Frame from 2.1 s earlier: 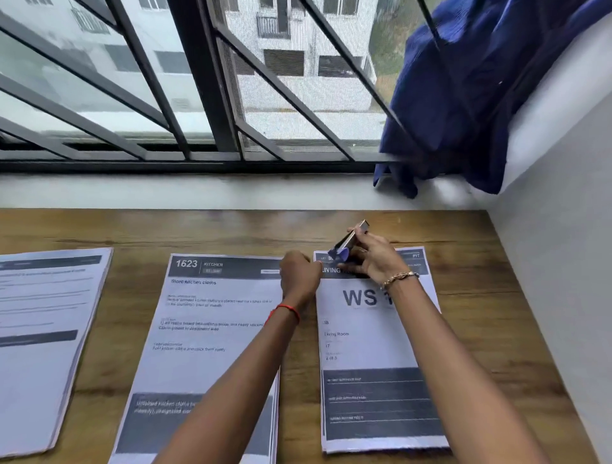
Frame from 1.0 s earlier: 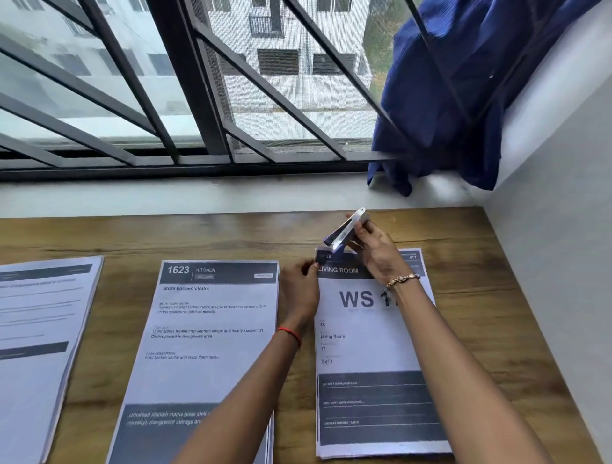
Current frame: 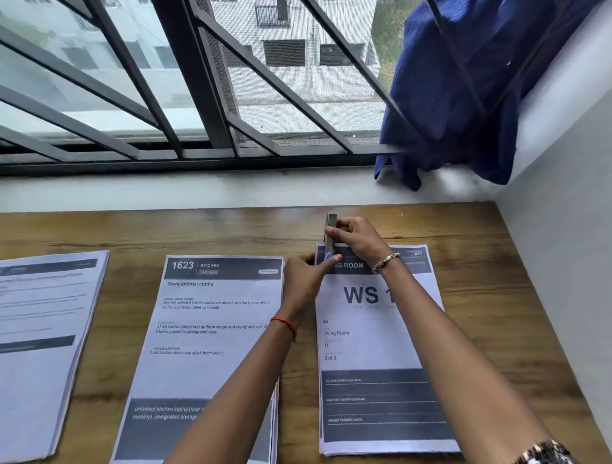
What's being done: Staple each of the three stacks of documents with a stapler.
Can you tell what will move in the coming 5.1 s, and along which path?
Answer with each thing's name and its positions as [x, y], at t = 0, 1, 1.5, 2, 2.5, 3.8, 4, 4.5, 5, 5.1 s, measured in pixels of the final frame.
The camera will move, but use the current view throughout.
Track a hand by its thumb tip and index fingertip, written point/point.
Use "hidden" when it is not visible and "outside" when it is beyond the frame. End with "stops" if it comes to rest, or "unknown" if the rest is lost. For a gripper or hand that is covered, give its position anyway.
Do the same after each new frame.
small silver and blue stapler: [330, 235] [339, 236] [338, 224] [272, 263] [266, 270] [179, 259] [175, 259] [182, 255] stops
left hand: [337, 253]/[336, 259] [336, 275]/[329, 258] [288, 267]/[272, 243] [153, 291]/[153, 302] [166, 276]/[161, 287] [160, 276]/[167, 275] [159, 277]/[165, 272] [161, 272]/[164, 269] stops
right hand: [325, 232]/[324, 234] [337, 221]/[328, 226] [353, 203]/[339, 212] [260, 264]/[262, 272] [258, 279]/[273, 273] [173, 270]/[176, 269] [173, 269]/[171, 274] [175, 266]/[180, 268] [174, 265]/[184, 265] [174, 266]/[185, 265]

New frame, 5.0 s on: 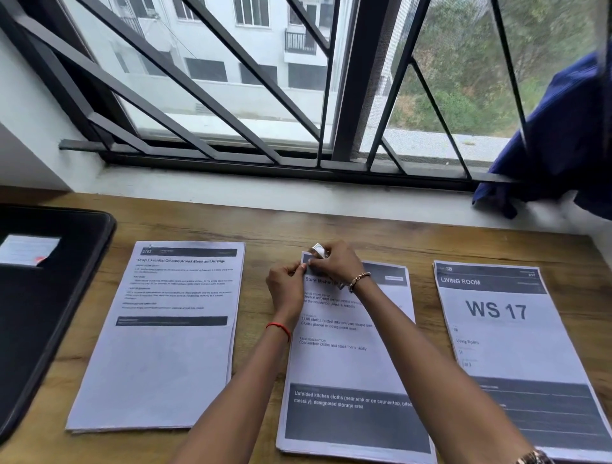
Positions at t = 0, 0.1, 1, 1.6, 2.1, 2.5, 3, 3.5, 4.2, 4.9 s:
small silver and blue stapler: [318, 252] [318, 252] [320, 234] [313, 248] [314, 245] [311, 245] [325, 236] [323, 235] [248, 242] [241, 247]
white paper stack with thin dark bands: [170, 326] [170, 326] [170, 326] [170, 326] [170, 326] [170, 326] [170, 326] [170, 326] [178, 324] [190, 325]
left hand: [303, 265]/[300, 262] [302, 265]/[301, 263] [302, 264]/[306, 266] [301, 261]/[301, 260] [327, 264]/[309, 275] [317, 265]/[312, 273] [312, 276]/[311, 266] [268, 274]/[262, 260] [117, 277]/[102, 289] [148, 258]/[135, 265]
right hand: [312, 262]/[316, 263] [311, 263]/[316, 263] [322, 218]/[316, 225] [310, 232]/[310, 236] [310, 232]/[310, 235] [308, 233]/[309, 235] [331, 221]/[324, 226] [337, 210]/[321, 224] [243, 256]/[244, 258] [241, 260]/[247, 259]

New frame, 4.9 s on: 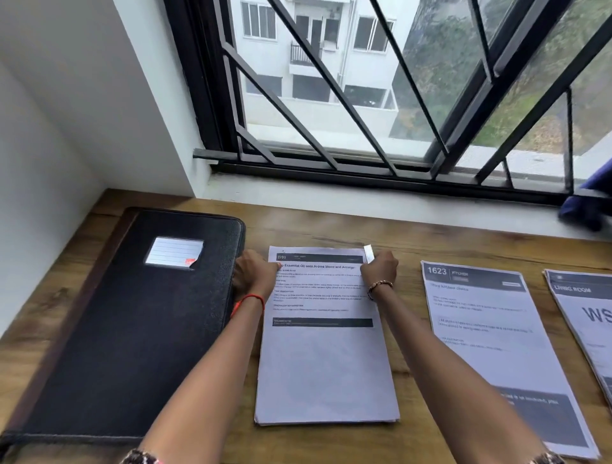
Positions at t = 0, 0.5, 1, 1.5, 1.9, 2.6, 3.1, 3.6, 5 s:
small silver and blue stapler: [368, 254] [368, 254] [368, 255] [314, 222] [294, 239] [301, 223] [290, 232] [285, 239] [345, 244]
left hand: [285, 262]/[273, 268] [273, 264]/[272, 261] [279, 263]/[282, 263] [285, 263]/[284, 259] [281, 260]/[273, 254] [277, 258]/[274, 252] [277, 258]/[277, 255] [276, 256]/[274, 254] [303, 259]/[290, 252]
right hand: [371, 265]/[372, 265] [370, 266]/[372, 264] [370, 269]/[369, 270] [305, 233]/[303, 220] [290, 247]/[288, 244] [301, 211]/[295, 215] [285, 221]/[287, 225] [277, 235]/[282, 234] [342, 226]/[343, 233]

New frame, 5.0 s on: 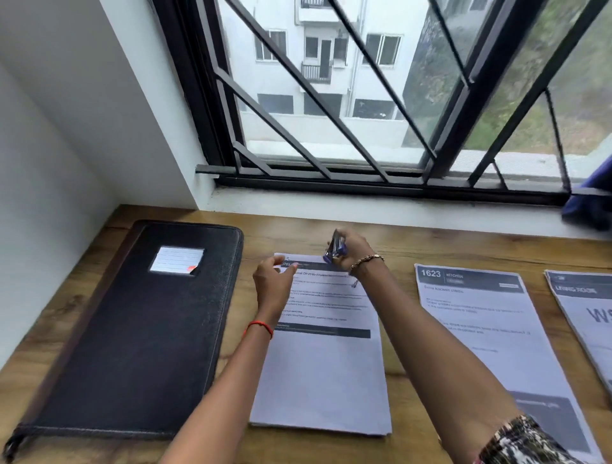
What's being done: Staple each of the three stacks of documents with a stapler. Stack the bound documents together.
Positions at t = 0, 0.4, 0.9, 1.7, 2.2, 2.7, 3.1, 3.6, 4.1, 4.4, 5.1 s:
small silver and blue stapler: [336, 248] [429, 306] outside outside outside stops
"WS 17 Living Room" paper stack: [593, 330] [593, 330] [593, 330] [593, 330] [611, 356] [568, 322] [478, 347] [465, 347] [401, 317] [326, 320] [316, 330]
left hand: [295, 263]/[283, 257] [412, 279]/[408, 278] outside outside [610, 358]/[602, 350] [570, 322]/[569, 306] [448, 347]/[448, 329] [426, 333]/[424, 329] [362, 292]/[364, 280] [278, 303]/[288, 291] [275, 301]/[278, 296]
right hand: [334, 232]/[334, 238] [423, 296]/[423, 301] outside outside outside outside [559, 354]/[553, 347] [537, 350]/[533, 353] [459, 302]/[466, 311] [384, 305]/[386, 302] [363, 312]/[372, 317]

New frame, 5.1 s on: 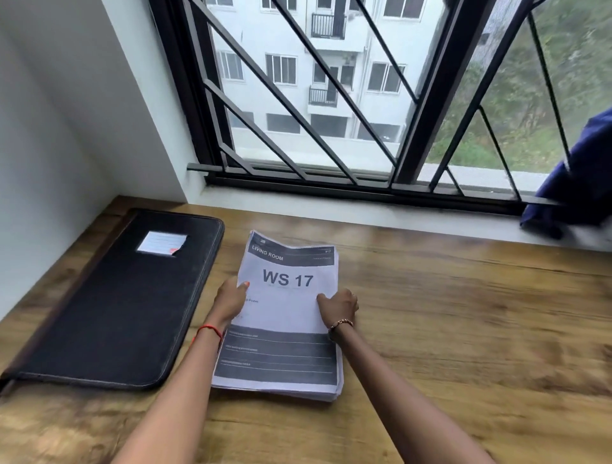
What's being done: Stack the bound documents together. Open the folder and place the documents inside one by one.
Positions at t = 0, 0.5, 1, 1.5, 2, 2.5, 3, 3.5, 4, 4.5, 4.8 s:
"WS 17 Living Room" paper stack: [283, 313] [344, 310] [469, 325] [466, 340] [467, 340] stops
black zippered folder: [129, 290] [129, 290] [129, 290] [129, 290] [129, 290] [129, 290] [129, 290] [166, 289] [174, 289] [272, 299] [320, 312]
left hand: [245, 282]/[250, 279] [307, 276]/[307, 268] [416, 292]/[422, 291] [425, 316]/[405, 296] [425, 325]/[413, 297] [359, 288]/[342, 265] [183, 270]/[186, 258] [92, 282]/[81, 286] [100, 286]/[92, 299] [207, 302]/[198, 307] [266, 318]/[252, 318]
right hand: [323, 295]/[333, 302] [387, 277]/[402, 288] [514, 291]/[525, 286] [508, 320]/[513, 316] [508, 326]/[513, 308] [447, 273]/[452, 268] [260, 261]/[263, 277] [184, 296]/[184, 307] [191, 287]/[208, 293] [306, 301]/[314, 306] [368, 317]/[374, 319]

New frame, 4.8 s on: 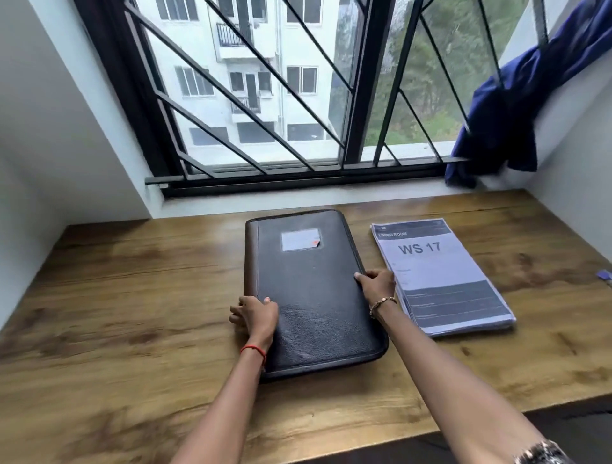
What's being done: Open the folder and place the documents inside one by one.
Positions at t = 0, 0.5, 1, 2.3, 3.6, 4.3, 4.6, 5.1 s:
left hand: [266, 301]/[252, 305] [278, 304]/[247, 298] [286, 302]/[262, 283] [267, 234]/[248, 222] [264, 236]/[249, 222] [323, 233]/[304, 217] [352, 251]/[335, 231] [365, 280]/[347, 250]
right hand: [353, 275]/[359, 276] [357, 283]/[360, 289] [361, 278]/[361, 279] [251, 221]/[252, 225] [326, 217]/[322, 219] [350, 229]/[346, 228] [354, 245]/[352, 243] [361, 268]/[360, 271]

